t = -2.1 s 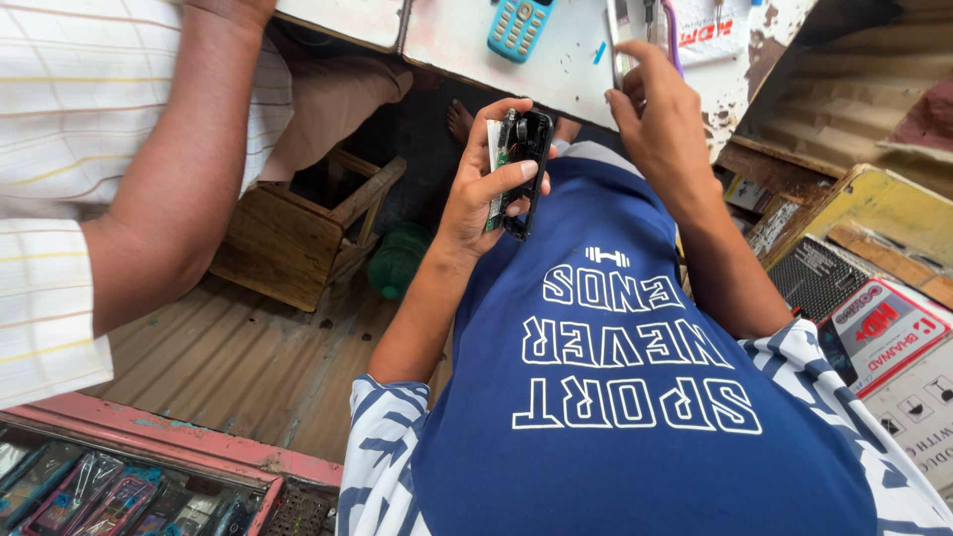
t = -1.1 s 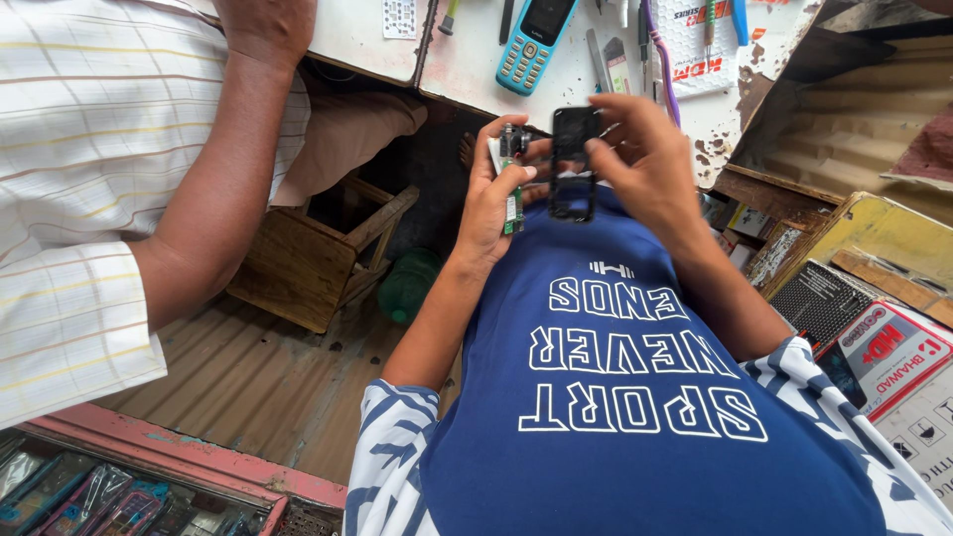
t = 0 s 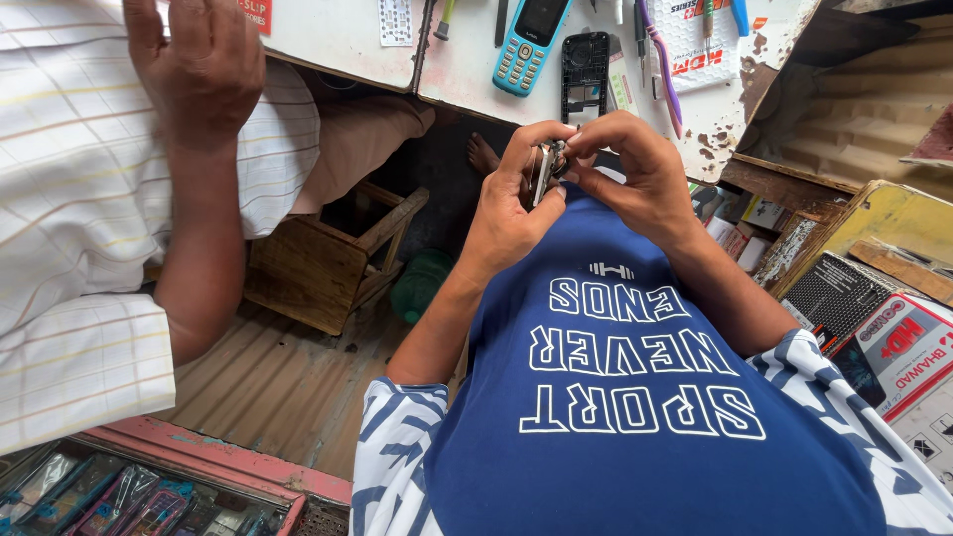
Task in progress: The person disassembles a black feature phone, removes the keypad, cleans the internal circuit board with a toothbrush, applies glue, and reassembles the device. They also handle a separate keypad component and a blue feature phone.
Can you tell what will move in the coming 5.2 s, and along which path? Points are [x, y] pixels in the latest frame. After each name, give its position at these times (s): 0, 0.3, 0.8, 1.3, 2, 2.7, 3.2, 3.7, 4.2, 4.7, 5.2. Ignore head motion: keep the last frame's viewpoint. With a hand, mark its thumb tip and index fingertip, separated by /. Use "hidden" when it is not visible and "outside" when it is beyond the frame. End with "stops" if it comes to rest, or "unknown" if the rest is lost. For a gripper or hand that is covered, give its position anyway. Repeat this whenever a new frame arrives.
phone circuit board with screen: [545, 171] [537, 170] [534, 168] [535, 161] [541, 155] [542, 151] [547, 140] [544, 139] [541, 128] [536, 134] [538, 140]
left hand: [560, 191]/[563, 129] [552, 189]/[557, 130] [544, 189]/[540, 129] [548, 184]/[543, 124] [554, 179]/[551, 113] [552, 181]/[553, 110] [555, 175]/[565, 102] [559, 165]/[568, 101] [533, 132]/[553, 98] [522, 130]/[556, 97] [530, 139]/[561, 109]
right hand: [569, 179]/[576, 146] [562, 179]/[560, 157] [559, 177]/[557, 158] [560, 170]/[557, 149] [569, 157]/[568, 144] [568, 159]/[569, 135] [569, 147]/[574, 131] [577, 131]/[580, 121] [559, 147]/[579, 113] [552, 146]/[561, 122] [558, 148]/[562, 129]

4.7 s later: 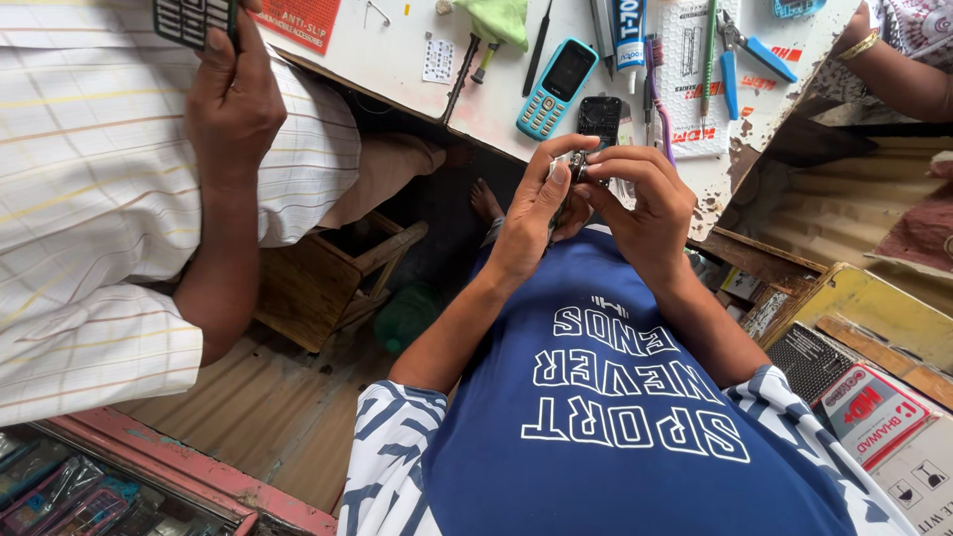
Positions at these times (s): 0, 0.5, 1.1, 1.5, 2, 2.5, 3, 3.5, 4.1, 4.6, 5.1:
phone circuit board with screen: [570, 173] [571, 179] [578, 176] [574, 181] [568, 183] [557, 190] [561, 188] [559, 181] [575, 179] stops
left hand: [559, 167]/[592, 143] [566, 176]/[595, 155] [591, 188]/[588, 153] [583, 203]/[572, 128] [580, 205]/[566, 138] [576, 207]/[566, 147] [578, 207]/[567, 143] [574, 206]/[567, 140] [586, 201]/[585, 136] [595, 205]/[597, 139] [595, 206]/[594, 138]
right hand: [581, 186]/[595, 165] [585, 189]/[594, 171] [597, 188]/[604, 168] [614, 174]/[607, 154] [609, 174]/[599, 156] [637, 173]/[634, 158] unknown

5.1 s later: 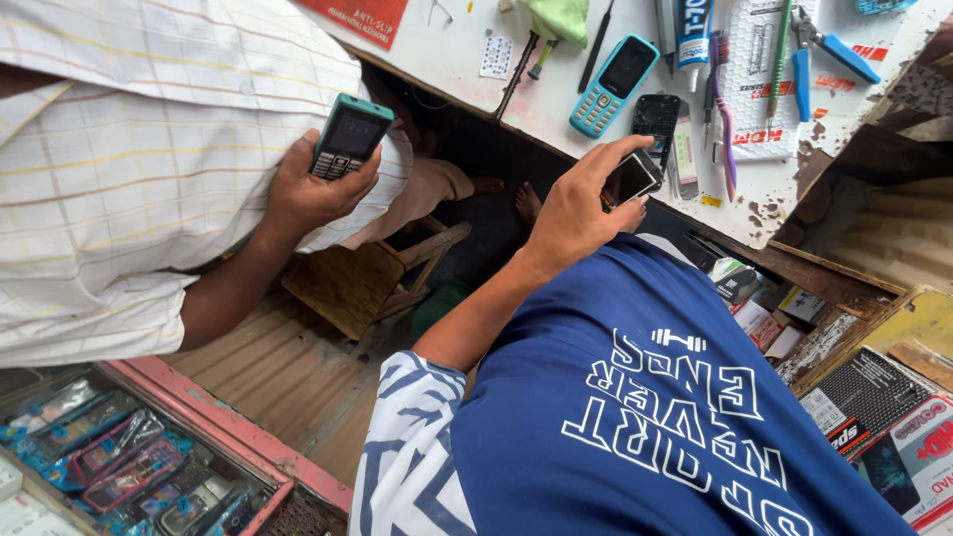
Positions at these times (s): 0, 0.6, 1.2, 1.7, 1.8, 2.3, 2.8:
phone circuit board with screen: [631, 177] [634, 171] [623, 166] [616, 156] [618, 157] stops
purple toothbrush: [725, 119] [725, 119] [725, 119] [686, 164] [677, 174] [669, 164] [676, 178]
left hand: [643, 203]/[647, 135] [647, 189]/[651, 127] [632, 185]/[637, 120] [625, 175]/[627, 105] stops

